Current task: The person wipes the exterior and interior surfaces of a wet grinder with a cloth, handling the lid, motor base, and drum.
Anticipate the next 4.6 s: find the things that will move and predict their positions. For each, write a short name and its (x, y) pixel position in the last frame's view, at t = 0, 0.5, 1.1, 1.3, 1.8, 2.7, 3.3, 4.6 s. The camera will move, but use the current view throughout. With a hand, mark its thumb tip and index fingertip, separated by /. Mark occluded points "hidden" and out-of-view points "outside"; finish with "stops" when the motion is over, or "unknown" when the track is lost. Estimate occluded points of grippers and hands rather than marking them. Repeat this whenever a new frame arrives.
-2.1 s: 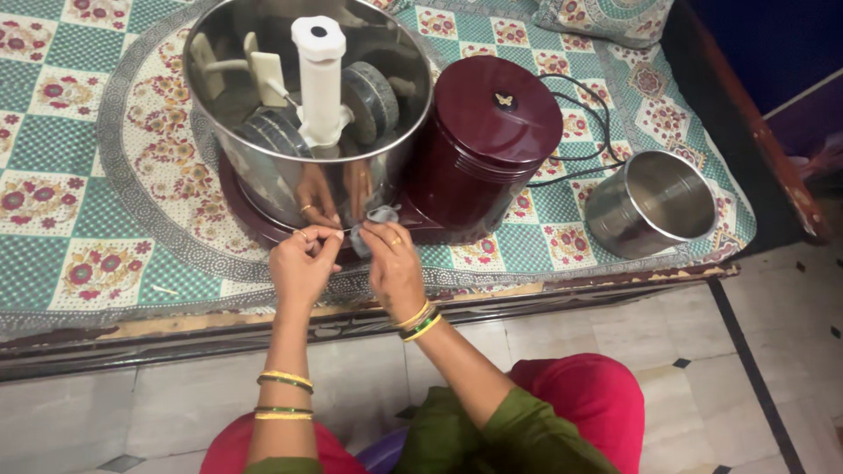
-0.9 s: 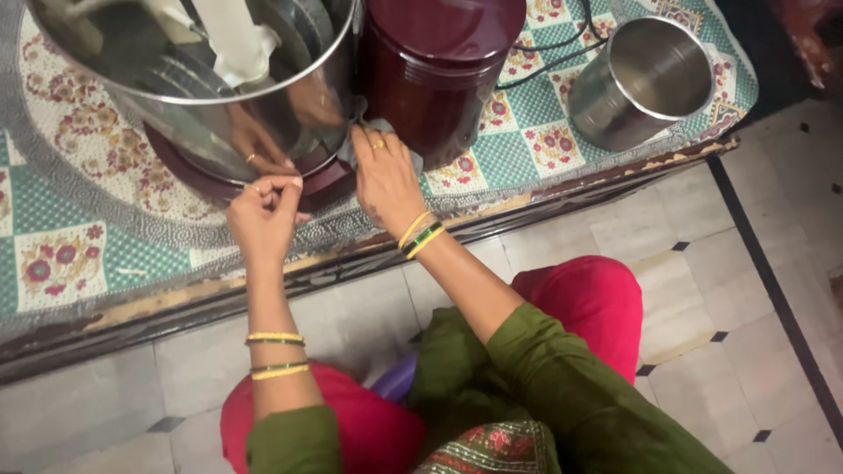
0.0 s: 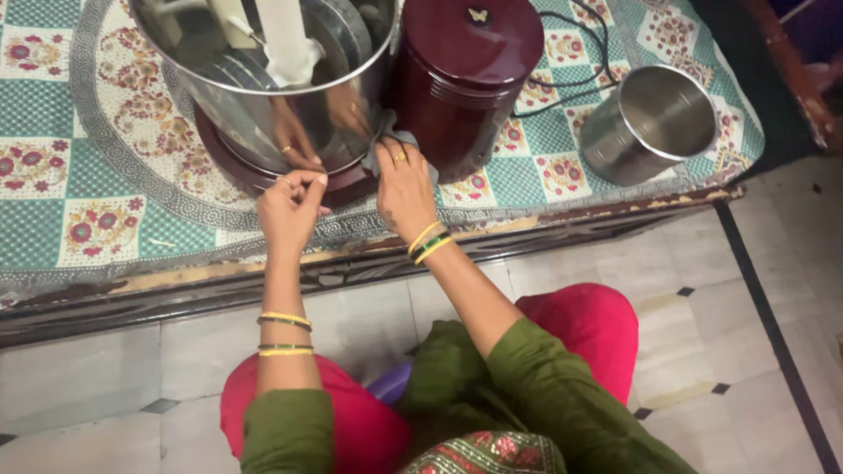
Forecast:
grey cloth: (394, 142) (387, 173) (357, 196) (448, 186) (405, 194) (450, 163) (425, 53) (472, 166)
right hand: (385, 173)/(378, 140) (394, 199)/(382, 184) (379, 205)/(363, 176) (461, 188)/(465, 167) (427, 199)/(420, 178) (459, 189)/(448, 168) (445, 75)/(439, 17) (481, 163)/(483, 144)

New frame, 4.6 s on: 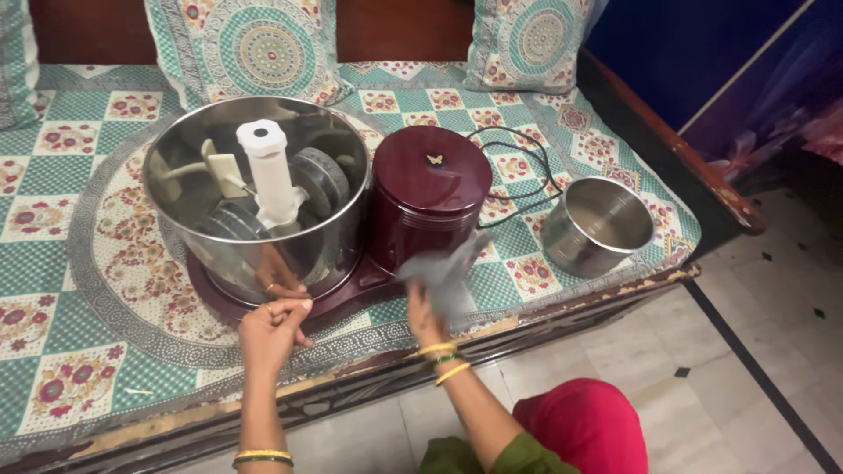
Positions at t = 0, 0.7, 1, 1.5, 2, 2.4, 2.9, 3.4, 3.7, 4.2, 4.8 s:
grey cloth: (443, 276) (432, 236) (449, 269) (394, 207) (492, 225) (419, 288) (303, 275) (166, 282) (223, 312) (306, 325) (174, 282)
left hand: (307, 303)/(308, 305) (308, 301)/(307, 303) (309, 300)/(309, 304) (306, 301)/(306, 302) (307, 301)/(307, 302) (309, 299)/(311, 301) (174, 300)/(183, 278) (132, 330)/(134, 312) (152, 330)/(169, 307) (170, 314)/(194, 298) (140, 317)/(139, 304)
right hand: (450, 273)/(450, 255) (420, 259)/(414, 235) (445, 282)/(439, 257) (380, 215)/(368, 198) (467, 216)/(470, 194) (393, 297)/(384, 276) (277, 280)/(270, 246) (205, 271)/(199, 242) (258, 355)/(240, 333) (325, 335)/(293, 315) (183, 256)/(193, 231)

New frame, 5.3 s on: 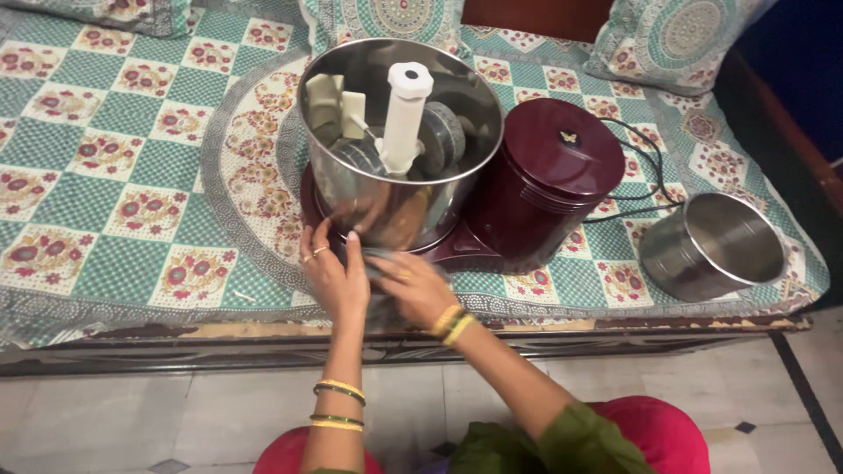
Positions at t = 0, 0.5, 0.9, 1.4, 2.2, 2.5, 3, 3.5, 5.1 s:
grey cloth: (379, 283) (348, 191) (322, 189) (445, 252) (422, 245) (425, 269) (461, 258) (495, 263) (548, 160)
maroon wet grinder with steel drum: (452, 161) (452, 161) (452, 161) (452, 161) (452, 161) (452, 161) (452, 161) (452, 161) (466, 123)
left hand: (352, 235)/(325, 222) (319, 236)/(319, 225) (284, 244)/(290, 225) (359, 236)/(325, 221) (365, 239)/(324, 222) (366, 237)/(326, 221) (366, 242)/(323, 224) (369, 240)/(326, 223) (504, 75)/(498, 34)
right hand: (401, 294)/(382, 278) (353, 229)/(348, 199) (310, 217)/(315, 185) (462, 288)/(443, 263) (423, 235)/(471, 213) (424, 303)/(422, 261) (473, 268)/(473, 237) (508, 276)/(502, 252) (551, 163)/(576, 115)

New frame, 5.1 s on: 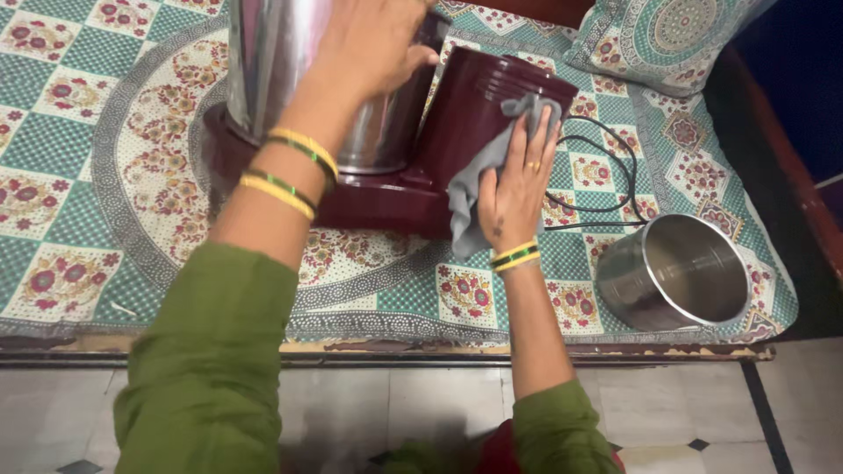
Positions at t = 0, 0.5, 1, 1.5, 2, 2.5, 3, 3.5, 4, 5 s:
grey cloth: (490, 167) (510, 116) (439, 63) (494, 150) (507, 132) (378, 158) (380, 103) (357, 126) (228, 46) (482, 142)
maroon wet grinder with steel drum: (385, 116) (405, 70) (402, 58) (401, 57) (397, 57) (398, 59) (404, 61) (414, 51) stops
left hand: (437, 57)/(431, 2) (365, 53)/(362, 24) outside outside outside outside outside outside outside outside
right hand: (494, 171)/(526, 115) (515, 109)/(529, 67) (371, 13)/outside (522, 161)/(538, 115) (502, 142)/(515, 111) (410, 175)/(383, 143) (314, 98)/(311, 59) (309, 136)/(282, 110) (239, 19)/outside (485, 161)/(502, 111)

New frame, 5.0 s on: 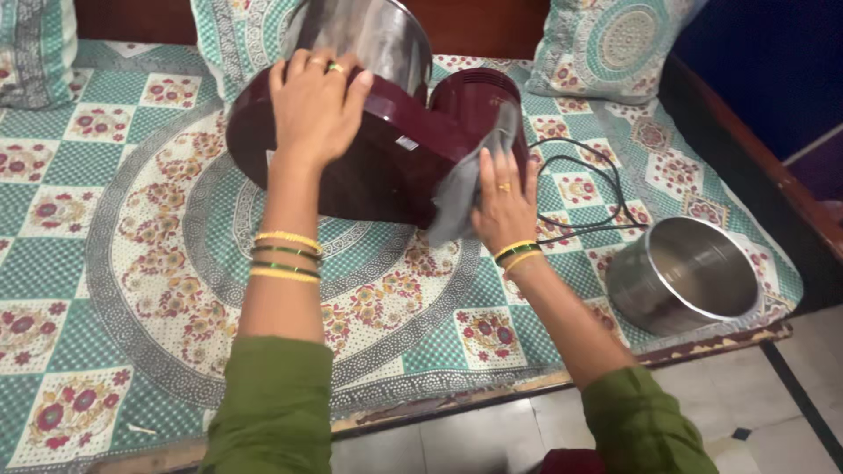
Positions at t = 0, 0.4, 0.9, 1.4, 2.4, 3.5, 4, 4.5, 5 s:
grey cloth: (468, 182) (370, 95) (482, 187) (395, 151) (536, 268) (413, 290) (514, 323) (470, 172) (445, 179)
maroon wet grinder with steel drum: (385, 113) (396, 115) (387, 121) (392, 117) (390, 166) (362, 220) stops
left hand: (365, 75)/(354, 64) (363, 88)/(351, 75) (365, 93)/(353, 80) (360, 101)/(349, 88) (350, 233)/(322, 206) (381, 323)/(355, 303) (516, 346)/(509, 295) (492, 196)/(499, 159) (475, 141)/(472, 139)
right hand: (474, 198)/(481, 150) (358, 129)/(363, 70) (508, 205)/(506, 154) (403, 171)/(413, 111) (548, 269)/(568, 251) (446, 329)/(429, 302) (525, 332)/(529, 308) (542, 157)/(543, 116) (526, 140)/(534, 106)

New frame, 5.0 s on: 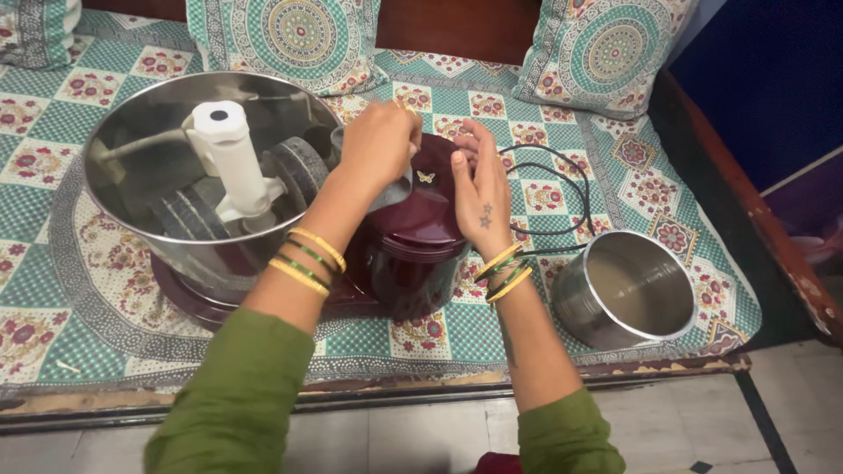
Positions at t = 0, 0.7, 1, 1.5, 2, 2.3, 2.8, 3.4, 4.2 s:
grey cloth: (382, 184) (371, 230) (365, 253) (365, 267) (367, 267) (367, 268) (365, 266) (362, 270) (393, 151)
left hand: (414, 150)/(410, 148) (364, 217)/(366, 211) (369, 273)/(375, 269) (373, 271)/(374, 264) (372, 273)/(375, 264) (371, 272)/(374, 264) (369, 273)/(374, 261) (365, 271)/(368, 262) (452, 189)/(417, 137)
right hand: (456, 153)/(468, 120) (446, 164)/(453, 129) (394, 205)/(394, 197) (401, 141)/(406, 142) (406, 137)/(416, 140) (391, 139)/(397, 141) (387, 195)/(387, 190) (418, 231)/(420, 227) (463, 147)/(475, 116)

